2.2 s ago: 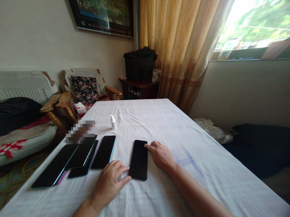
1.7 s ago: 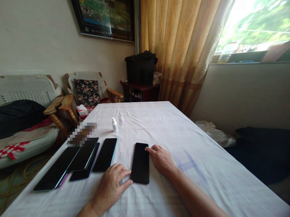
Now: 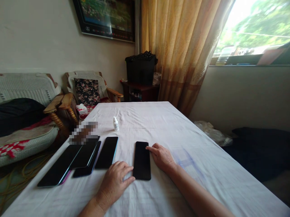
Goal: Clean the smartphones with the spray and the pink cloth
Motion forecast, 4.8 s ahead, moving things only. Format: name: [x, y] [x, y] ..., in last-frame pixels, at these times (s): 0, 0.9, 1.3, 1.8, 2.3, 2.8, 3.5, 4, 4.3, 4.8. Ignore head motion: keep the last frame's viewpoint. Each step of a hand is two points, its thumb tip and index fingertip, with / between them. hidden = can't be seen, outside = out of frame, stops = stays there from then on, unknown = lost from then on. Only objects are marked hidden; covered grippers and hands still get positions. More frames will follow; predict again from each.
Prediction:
pink cloth: [148, 149] [147, 145] [147, 149] [149, 165] [149, 167] [152, 173] [176, 159] [177, 160] [176, 161] [163, 151]
left hand: [132, 178]/[134, 169] [133, 176]/[134, 169] [133, 176]/[134, 169] [133, 176]/[134, 169] [133, 177]/[134, 169] [130, 175]/[134, 170] [139, 145]/[149, 148] unknown
right hand: [153, 151]/[146, 148] [150, 146]/[144, 144] [152, 151]/[145, 148] [157, 167]/[146, 163] [157, 169]/[147, 166] [156, 169]/[148, 172] [171, 151]/[166, 149] [170, 151]/[167, 149] [169, 152]/[165, 150] [161, 150]/[160, 150]

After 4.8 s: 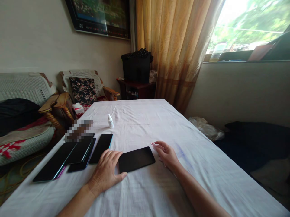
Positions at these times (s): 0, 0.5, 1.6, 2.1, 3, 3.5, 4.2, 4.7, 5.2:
black smartphone: [137, 159] [135, 161] [136, 165] [138, 164] [138, 164] [138, 164] [139, 164] [140, 162] [140, 160]
pink cloth: [155, 145] [146, 148] [142, 151] [148, 147] [154, 155] [154, 155] [153, 159] [151, 158] [147, 162]
left hand: [123, 170]/[123, 153] [127, 175]/[123, 157] [122, 181]/[125, 161] [124, 181]/[125, 161] [124, 179]/[125, 161] [124, 179]/[125, 161] [128, 181]/[125, 164] [129, 179]/[126, 162] [130, 177]/[126, 162]
right hand: [153, 145]/[153, 145] [149, 150]/[144, 148] [147, 153]/[140, 151] [153, 148]/[146, 147] [159, 155]/[152, 154] [159, 155]/[152, 154] [158, 163]/[150, 159] [157, 161]/[149, 158] [154, 165]/[145, 161]

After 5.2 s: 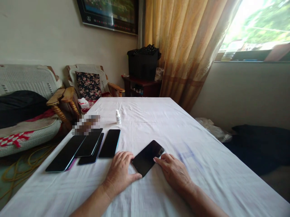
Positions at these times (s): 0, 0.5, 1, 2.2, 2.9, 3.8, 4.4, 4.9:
pink cloth: [156, 160] [160, 155] [160, 152] [161, 149] [160, 150] [160, 147] stops
left hand: [138, 174]/[135, 159] [136, 173]/[135, 162] [127, 157]/[128, 158] [116, 148]/[116, 148] stops
right hand: [163, 164]/[153, 159] [166, 158]/[158, 154] [166, 155]/[158, 150] [166, 152]/[160, 149] [167, 156]/[158, 150] [168, 152]/[159, 147] [165, 154]/[156, 149] [165, 152]/[156, 147]

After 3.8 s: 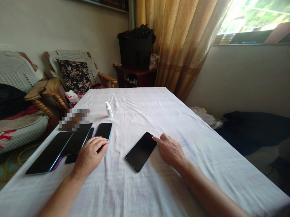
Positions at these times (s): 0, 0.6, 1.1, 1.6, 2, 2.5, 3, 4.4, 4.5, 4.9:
pink cloth: [154, 138] [152, 139] [152, 137] [149, 139] [147, 139] [159, 137] [153, 149] [151, 149] [150, 150] [152, 145]
left hand: [108, 144]/[108, 143] [108, 144]/[108, 143] [108, 144]/[109, 143] [105, 142]/[106, 142] [105, 143]/[106, 143] [125, 162]/[124, 151] [127, 163]/[128, 153] stops
right hand: [162, 143]/[153, 138] [159, 145]/[150, 140] [159, 142]/[150, 138] [156, 142]/[148, 138] [154, 143]/[146, 139] [164, 138]/[157, 137] [161, 153]/[151, 148] [159, 154]/[149, 149] [158, 156]/[148, 150] [159, 153]/[150, 147]

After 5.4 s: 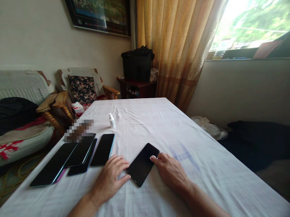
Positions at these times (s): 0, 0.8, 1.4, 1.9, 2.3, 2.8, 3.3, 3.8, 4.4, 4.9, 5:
pink cloth: [152, 158] [151, 155] [156, 152] [154, 151] [150, 150] [151, 159] [145, 154] [148, 163] [148, 162] [149, 166] [150, 172]
left hand: [128, 174]/[130, 167] [129, 175]/[130, 166] [129, 174]/[130, 167] [130, 178]/[131, 174] [132, 183]/[136, 172] [133, 188]/[137, 173] [133, 188]/[138, 177] [133, 187]/[137, 176] stops
right hand: [160, 165]/[150, 159] [159, 161]/[149, 155] [162, 158]/[153, 152] [161, 157]/[152, 151] [158, 154]/[148, 150] [160, 165]/[149, 160] [152, 156]/[143, 155] [155, 167]/[146, 164] [155, 166]/[146, 164] [156, 170]/[147, 168] [157, 172]/[147, 173]

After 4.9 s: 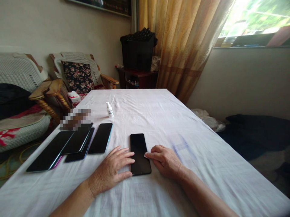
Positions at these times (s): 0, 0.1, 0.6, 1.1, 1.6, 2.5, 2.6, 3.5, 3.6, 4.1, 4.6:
black smartphone: [140, 154] [140, 154] [140, 154] [140, 153] [140, 153] [130, 155] [130, 154] [129, 147] stops
pink cloth: [146, 155] [147, 160] [149, 165] [155, 149] [171, 152] [163, 124] [163, 120] [151, 134] [151, 135] [148, 133] [142, 134]
left hand: [130, 173]/[134, 163] [130, 173]/[134, 163] [130, 174]/[135, 162] [132, 175]/[134, 158] [123, 142]/[134, 138] [114, 148]/[129, 139] [112, 152]/[127, 140] [118, 157]/[118, 140] [118, 157]/[118, 140] stops
right hand: [153, 158]/[144, 156] [154, 160]/[144, 161] [155, 164]/[145, 168] [155, 151]/[152, 152] [167, 144]/[165, 143] [157, 113]/[155, 114] [156, 110]/[155, 110] [151, 136]/[146, 135] [151, 136]/[146, 135] [149, 137]/[144, 132] [147, 141]/[140, 133]

